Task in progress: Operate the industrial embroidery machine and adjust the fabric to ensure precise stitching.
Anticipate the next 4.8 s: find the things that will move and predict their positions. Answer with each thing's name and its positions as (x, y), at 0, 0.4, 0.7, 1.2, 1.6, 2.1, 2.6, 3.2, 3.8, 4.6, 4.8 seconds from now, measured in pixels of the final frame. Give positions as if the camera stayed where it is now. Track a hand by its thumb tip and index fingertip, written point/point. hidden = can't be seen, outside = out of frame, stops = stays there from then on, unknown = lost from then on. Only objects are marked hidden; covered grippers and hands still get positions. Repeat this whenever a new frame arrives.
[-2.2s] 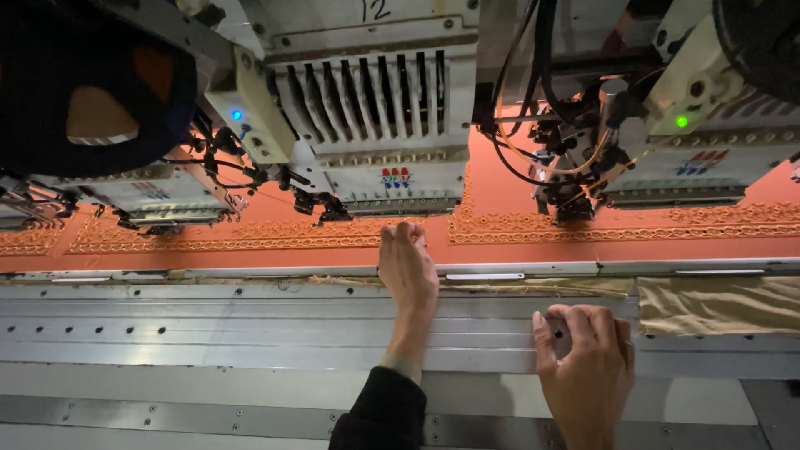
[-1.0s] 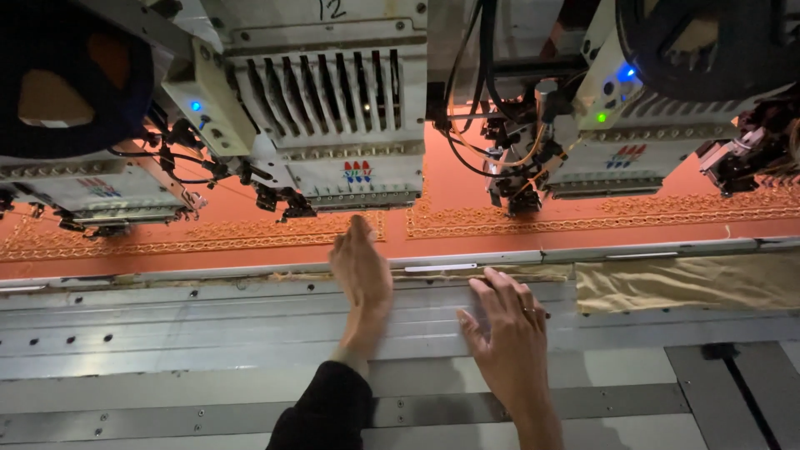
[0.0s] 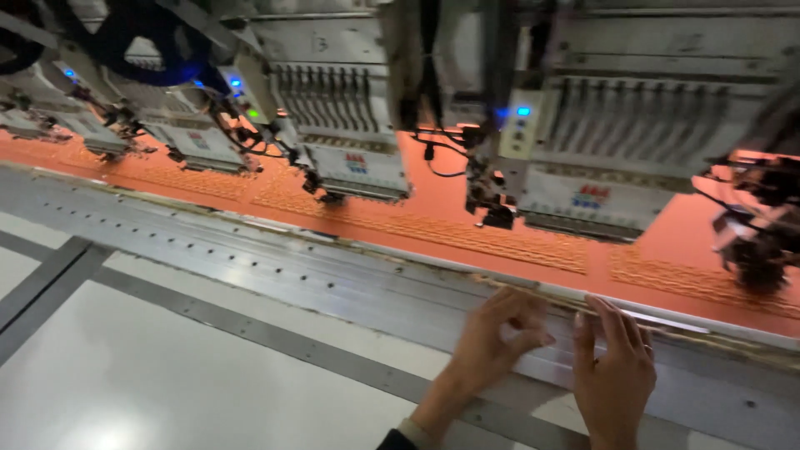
left hand: (548, 339)/(545, 315) (482, 295)/(484, 306) (503, 307)/(505, 303) (392, 257)/(395, 251) (384, 238)/(364, 242) (364, 231)/(359, 223) (334, 225)/(340, 223) (372, 222)/(370, 226) (305, 230)/(305, 232) (303, 211)/(303, 212) (310, 210)/(308, 211)
right hand: (584, 321)/(587, 301) (535, 303)/(532, 299) (529, 326)/(535, 306) (531, 301)/(543, 293) (448, 268)/(457, 268) (415, 258)/(423, 252) (398, 260)/(404, 251) (399, 260)/(408, 248) (355, 253)/(366, 244) (298, 234)/(309, 224) (297, 235)/(309, 222)

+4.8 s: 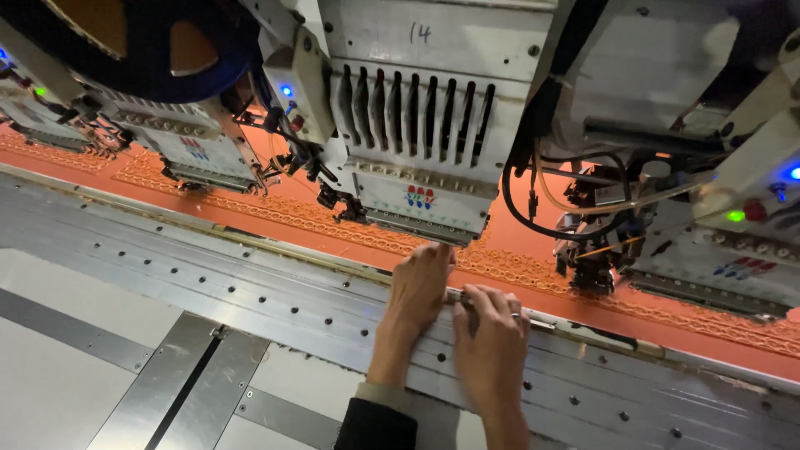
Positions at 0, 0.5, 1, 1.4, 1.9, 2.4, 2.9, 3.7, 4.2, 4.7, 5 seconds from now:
left hand: (448, 264)/(445, 265) (437, 267)/(440, 265) (419, 275)/(424, 278) (398, 302)/(403, 308) (350, 259)/(345, 253) (325, 248)/(329, 242) (307, 251)/(301, 248) (317, 258)/(319, 254) (260, 249)/(263, 282) (225, 235)/(242, 283) (230, 244)/(246, 266)
right hand: (454, 308)/(464, 287) (459, 309)/(466, 288) (455, 309)/(462, 292) (434, 338)/(413, 312) (385, 309)/(375, 294) (362, 271)/(372, 271) (364, 262)/(370, 269) (352, 250)/(358, 256) (265, 296)/(287, 289) (252, 270)/(275, 250) (271, 266)/(272, 274)

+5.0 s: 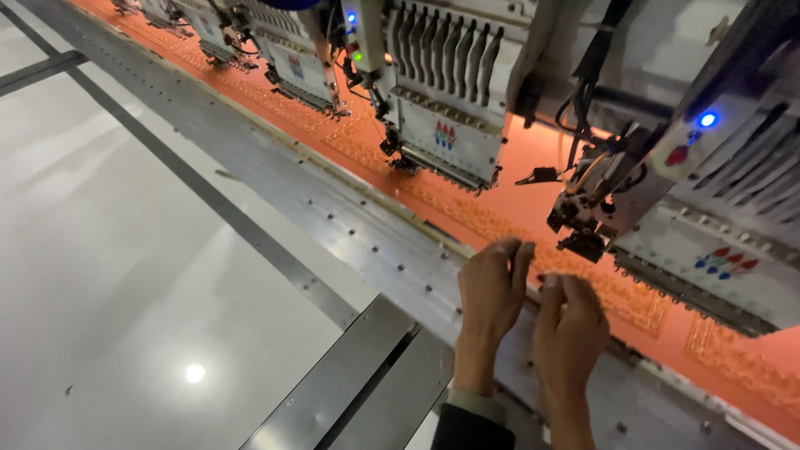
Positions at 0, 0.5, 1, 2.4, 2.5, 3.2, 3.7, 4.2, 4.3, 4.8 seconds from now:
left hand: (531, 246)/(525, 270) (388, 191)/(395, 192) (394, 186)/(394, 190) (421, 194)/(421, 187) (387, 185)/(389, 181) outside unknown
right hand: (555, 280)/(537, 284) (505, 317)/(510, 303) (414, 242)/(423, 218) (411, 242)/(413, 226) (412, 243)/(410, 230) outside unknown

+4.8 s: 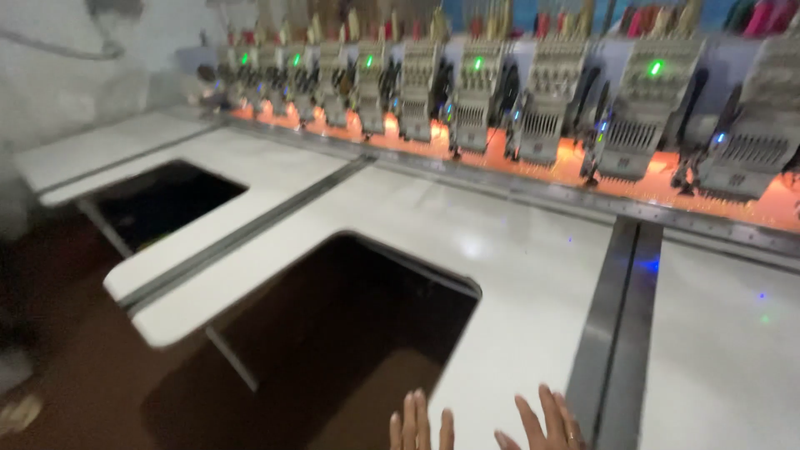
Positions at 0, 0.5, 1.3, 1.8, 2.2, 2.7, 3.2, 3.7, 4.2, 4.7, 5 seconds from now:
left hand: (454, 427)/(446, 398) (431, 309)/(425, 291) (463, 212)/(460, 191) (498, 199)/(496, 183) (520, 144)/(524, 139) (526, 153)/(526, 148) (533, 155)/(530, 148) (546, 160)/(542, 160) (521, 159)/(518, 155) (494, 150)/(492, 150) (509, 158)/(508, 155)
right hand: (498, 422)/(517, 391) (464, 335)/(485, 311) (486, 206)/(505, 203) (519, 196)/(535, 186) (538, 160)/(552, 154) (542, 169)/(554, 164) (540, 165)/(549, 160) (556, 177)/(565, 171) (523, 161)/(532, 162) (512, 158)/(515, 162) (517, 160)/(520, 164)

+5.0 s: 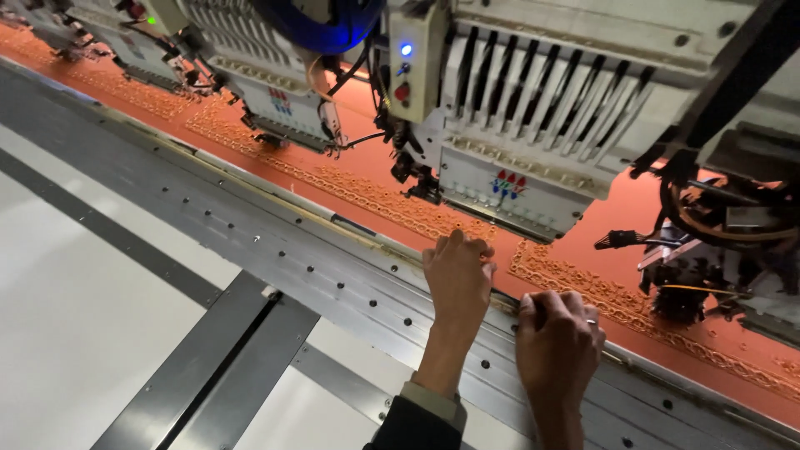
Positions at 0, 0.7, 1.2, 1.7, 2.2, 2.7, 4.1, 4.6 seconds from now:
left hand: (493, 262)/(491, 256) (496, 260)/(488, 254) (483, 255)/(489, 251) (476, 263)/(500, 254) (487, 252)/(494, 255) (459, 261)/(479, 238) (483, 256)/(488, 249) (513, 294)/(510, 307)

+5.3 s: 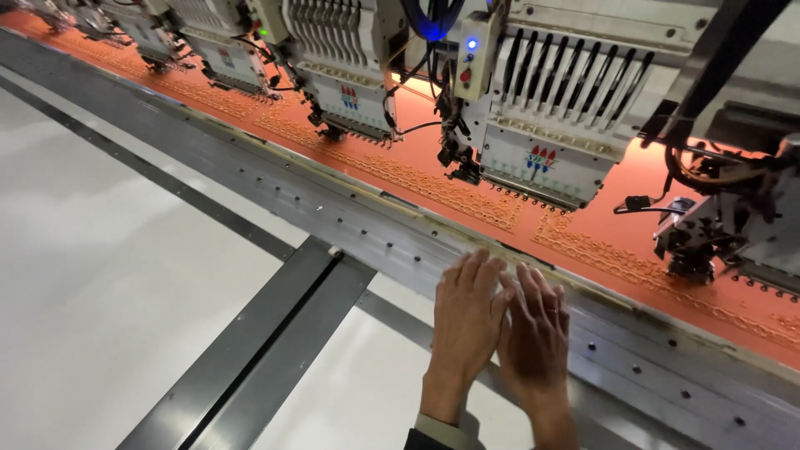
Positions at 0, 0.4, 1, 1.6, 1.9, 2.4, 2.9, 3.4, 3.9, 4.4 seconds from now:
left hand: (508, 290)/(503, 269) (416, 437)/(391, 380) unknown
right hand: (505, 309)/(508, 278) (439, 444)/(457, 402) unknown

